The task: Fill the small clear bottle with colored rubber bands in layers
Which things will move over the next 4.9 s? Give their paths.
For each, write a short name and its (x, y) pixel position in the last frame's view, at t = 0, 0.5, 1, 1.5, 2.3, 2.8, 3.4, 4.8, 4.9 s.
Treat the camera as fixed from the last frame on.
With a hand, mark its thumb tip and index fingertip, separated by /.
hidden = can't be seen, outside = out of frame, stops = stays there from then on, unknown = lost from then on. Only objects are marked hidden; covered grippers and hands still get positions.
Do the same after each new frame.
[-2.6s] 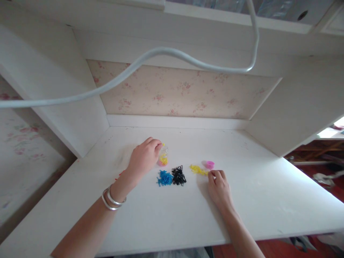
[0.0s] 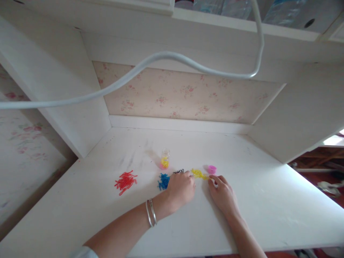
yellow rubber band: hidden hidden (193, 170) (165, 149) hidden hidden hidden hidden hidden
yellow rubber band: hidden (207, 178) (209, 178) (209, 178) (210, 172) (169, 149) hidden hidden hidden
left hand: (195, 183)/(192, 185) (193, 177)/(195, 179) (190, 168)/(189, 171) (163, 146)/(163, 147) (157, 153)/(159, 154) (153, 172)/(156, 177) (153, 173)/(156, 178) (192, 173)/(191, 175) (191, 172)/(190, 174)
right hand: (211, 179)/(208, 177) (211, 179)/(208, 180) (214, 178)/(210, 178) (214, 178)/(211, 178) (215, 174)/(211, 174) (173, 148)/(171, 150) (183, 152)/(180, 153) (211, 184)/(209, 182) (212, 184)/(209, 183)

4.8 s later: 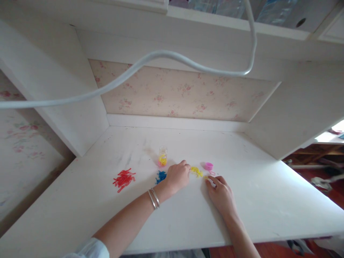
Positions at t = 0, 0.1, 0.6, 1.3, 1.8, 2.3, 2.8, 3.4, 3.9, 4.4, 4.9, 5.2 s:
yellow rubber band: (191, 168) (189, 168) (163, 147) hidden hidden hidden hidden hidden hidden hidden hidden hidden
yellow rubber band: (205, 178) (205, 178) (205, 176) (203, 173) (167, 147) hidden hidden hidden hidden hidden hidden hidden
yellow rubber band: hidden hidden hidden hidden hidden hidden hidden hidden (195, 169) (163, 147) hidden hidden
yellow rubber band: hidden hidden hidden hidden hidden hidden hidden hidden hidden (204, 174) (207, 171) (196, 167)
left hand: (189, 170)/(188, 172) (188, 169)/(187, 171) (161, 147)/(161, 148) (155, 154)/(157, 154) (154, 173)/(157, 175) (153, 174)/(156, 176) (166, 180)/(167, 183) (199, 179)/(196, 179) (195, 173)/(193, 174) (161, 146)/(162, 147) (158, 146)/(160, 148) (157, 168)/(159, 171)
right hand: (208, 180)/(206, 178) (209, 180)/(206, 180) (209, 179)/(206, 179) (207, 175)/(205, 175) (170, 148)/(168, 148) (166, 146)/(165, 146) (201, 167)/(199, 167) (205, 177)/(202, 174) (204, 176)/(201, 176) (207, 175)/(203, 176) (211, 174)/(208, 175) (201, 168)/(198, 168)

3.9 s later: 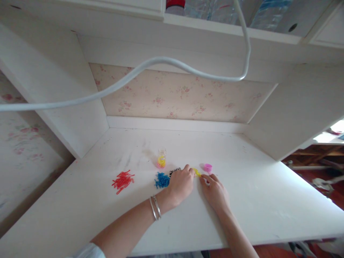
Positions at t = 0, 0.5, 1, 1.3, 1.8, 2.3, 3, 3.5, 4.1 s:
yellow rubber band: (194, 171) (162, 148) hidden hidden hidden hidden hidden hidden hidden
yellow rubber band: hidden (203, 175) (206, 173) (195, 168) (164, 148) hidden hidden hidden hidden
yellow rubber band: hidden hidden hidden hidden hidden hidden hidden (194, 170) (162, 152)
left hand: (194, 175)/(193, 176) (160, 147)/(161, 149) (157, 148)/(159, 149) (156, 170)/(158, 172) (155, 177)/(159, 181) (155, 178)/(159, 182) (191, 178)/(191, 179) (190, 174)/(192, 174) (161, 151)/(162, 152)
right hand: (203, 178)/(200, 177) (207, 177)/(203, 178) (210, 175)/(207, 177) (200, 169)/(196, 169) (168, 148)/(166, 150) (180, 152)/(178, 155) (208, 180)/(205, 179) stops

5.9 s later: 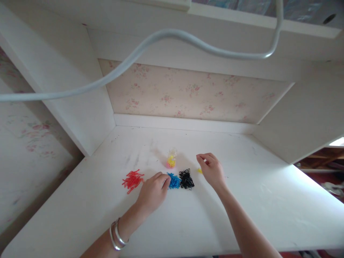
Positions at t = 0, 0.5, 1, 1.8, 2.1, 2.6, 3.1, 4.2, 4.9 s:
yellow rubber band: hidden hidden (202, 170) (187, 159) (176, 148) hidden hidden hidden hidden
yellow rubber band: hidden hidden (213, 175) (214, 174) (215, 174) (216, 172) (181, 148) hidden hidden
left hand: (168, 178)/(171, 182) (200, 186)/(198, 190) (197, 171)/(199, 173) (185, 159)/(185, 159) (171, 148)/(171, 148) (166, 154)/(168, 153) (163, 174)/(167, 176) (196, 184)/(195, 185) (196, 169)/(198, 171)
right hand: (199, 157)/(196, 159) (216, 178)/(212, 176) (219, 177)/(215, 176) (220, 177)/(216, 175) (220, 178)/(217, 175) (222, 174)/(218, 174) (187, 150)/(184, 149) (216, 176)/(214, 173) (212, 179)/(209, 178)

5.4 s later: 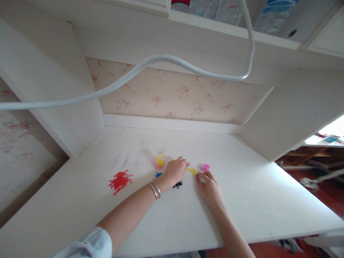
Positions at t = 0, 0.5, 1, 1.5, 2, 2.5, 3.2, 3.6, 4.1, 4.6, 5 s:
yellow rubber band: (188, 169) (184, 170) (162, 150) hidden hidden hidden hidden hidden hidden hidden hidden
yellow rubber band: hidden (199, 172) (200, 173) (193, 170) (163, 148) hidden hidden hidden hidden hidden hidden
yellow rubber band: hidden hidden hidden hidden hidden hidden (185, 169) (185, 168) (178, 161) (163, 150) hidden
left hand: (189, 164)/(186, 166) (185, 165)/(185, 167) (159, 148)/(161, 148) (153, 157)/(154, 161) (156, 171)/(146, 183) (157, 172)/(148, 185) (183, 170)/(182, 171) (180, 168)/(181, 170) (176, 160)/(176, 161) (159, 148)/(158, 150) (157, 148)/(159, 150)
right hand: (198, 176)/(196, 175) (204, 176)/(201, 175) (204, 176)/(201, 176) (198, 171)/(195, 173) (166, 148)/(164, 149) (180, 151)/(178, 153) (197, 177)/(195, 174) (197, 177)/(194, 175) (197, 176)/(194, 177) (202, 174)/(198, 175) (203, 174)/(200, 174)

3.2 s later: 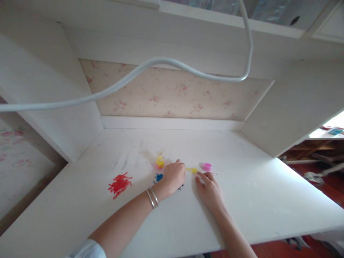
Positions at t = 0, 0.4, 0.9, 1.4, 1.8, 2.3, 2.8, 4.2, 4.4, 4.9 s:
yellow rubber band: (185, 169) (186, 168) (178, 161) (162, 151) hidden hidden hidden hidden hidden hidden
yellow rubber band: hidden hidden hidden (201, 172) (201, 172) (185, 166) (159, 149) hidden hidden hidden
left hand: (183, 170)/(183, 171) (180, 168)/(182, 170) (175, 160)/(175, 162) (157, 149)/(157, 151) (156, 149)/(158, 151) (146, 172)/(147, 176) (148, 178)/(149, 182) (183, 169)/(185, 170) (185, 168)/(187, 170) (190, 172)/(188, 173)
right hand: (198, 177)/(196, 173) (198, 177)/(195, 175) (198, 176)/(195, 177) (204, 174)/(200, 175) (204, 174)/(201, 174) (189, 166)/(187, 167) (162, 147)/(160, 150) (202, 178)/(200, 182) stops

